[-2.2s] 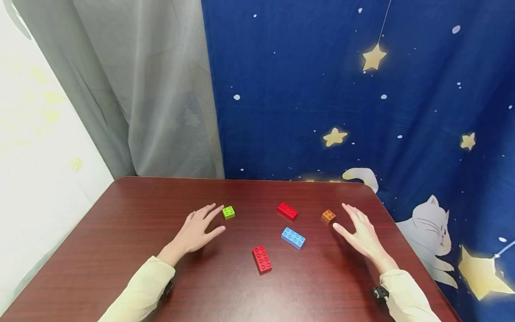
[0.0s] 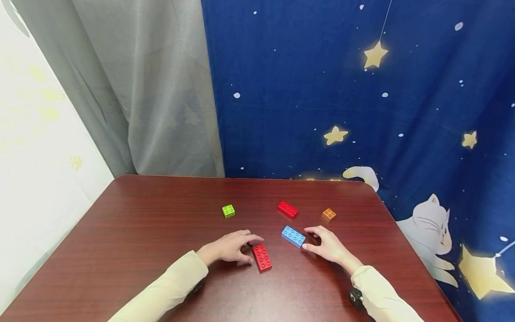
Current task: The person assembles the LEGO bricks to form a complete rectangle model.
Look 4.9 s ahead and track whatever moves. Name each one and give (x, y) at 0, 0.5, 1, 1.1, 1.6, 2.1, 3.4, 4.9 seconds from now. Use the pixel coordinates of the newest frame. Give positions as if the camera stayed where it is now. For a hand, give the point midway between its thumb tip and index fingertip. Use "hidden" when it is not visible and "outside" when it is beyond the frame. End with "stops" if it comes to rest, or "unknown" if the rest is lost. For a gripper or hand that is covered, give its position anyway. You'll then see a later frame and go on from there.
red 2x4 LEGO brick: (262, 258) (262, 258) (262, 257) (262, 258) (262, 257) (261, 255) (258, 246) (263, 239)
left hand: (253, 253) (255, 253) (255, 253) (255, 253) (251, 253) (248, 253) (245, 247) (250, 240)

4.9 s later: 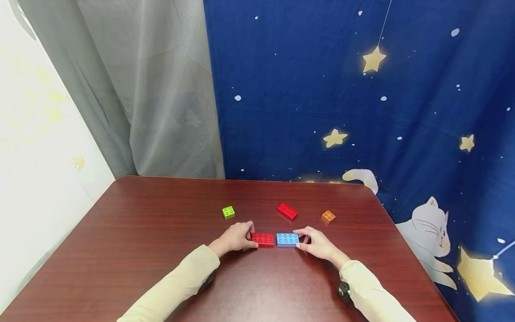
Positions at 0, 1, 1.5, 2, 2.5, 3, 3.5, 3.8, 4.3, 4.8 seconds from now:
right hand: (291, 240) (289, 241) (291, 235) (291, 221) (289, 217) (288, 216) (288, 217) (289, 217) (292, 220) (296, 221)

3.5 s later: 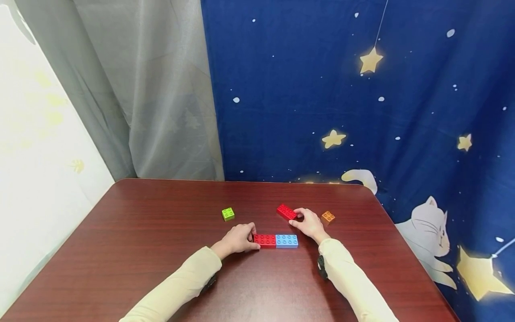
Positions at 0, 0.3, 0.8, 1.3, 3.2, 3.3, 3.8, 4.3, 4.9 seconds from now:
red 2x4 LEGO brick: (286, 212) (286, 213) (289, 217) (292, 220) (287, 232) (285, 234) (280, 236) stops
right hand: (288, 218) (288, 218) (291, 221) (296, 222) (289, 234) (288, 235) (283, 238) stops

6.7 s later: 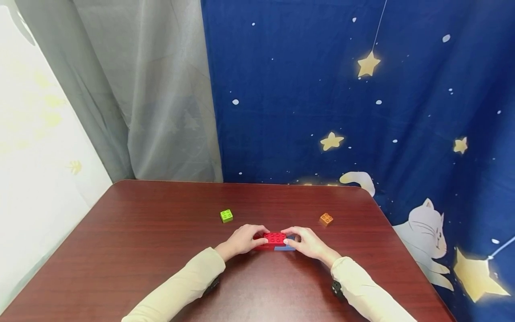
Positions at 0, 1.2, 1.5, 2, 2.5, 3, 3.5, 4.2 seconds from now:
right hand: (278, 239) (279, 240) (279, 240) (278, 240) (279, 240) (279, 240) (287, 233) (311, 221)

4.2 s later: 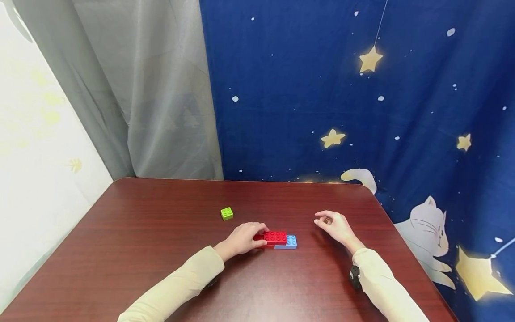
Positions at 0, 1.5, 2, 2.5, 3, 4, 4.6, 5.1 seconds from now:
orange 2x2 LEGO brick: (326, 217) (326, 217) (326, 217) (326, 218) (324, 220) (314, 228) (309, 233) (302, 236)
right hand: (311, 220) (323, 216) (323, 217) (323, 219) (321, 221) (311, 229) (305, 234) (297, 238)

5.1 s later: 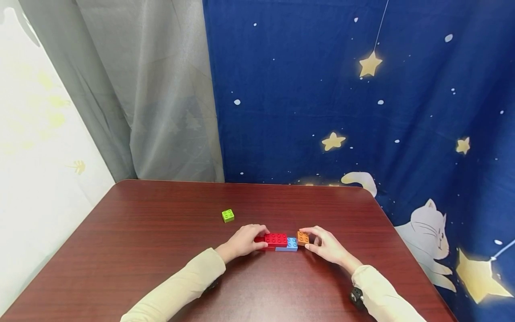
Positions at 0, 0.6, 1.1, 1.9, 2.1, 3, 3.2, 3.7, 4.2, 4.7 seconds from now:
orange 2x2 LEGO brick: (303, 238) (297, 239) (294, 239) stops
left hand: (264, 241) (264, 241) (264, 241) (264, 241) (264, 242) (264, 242) (264, 242) (264, 241) (258, 232) (238, 219)
right hand: (298, 239) (292, 241) (289, 242) (287, 241) (287, 242) (288, 240) (288, 239) (282, 240) stops

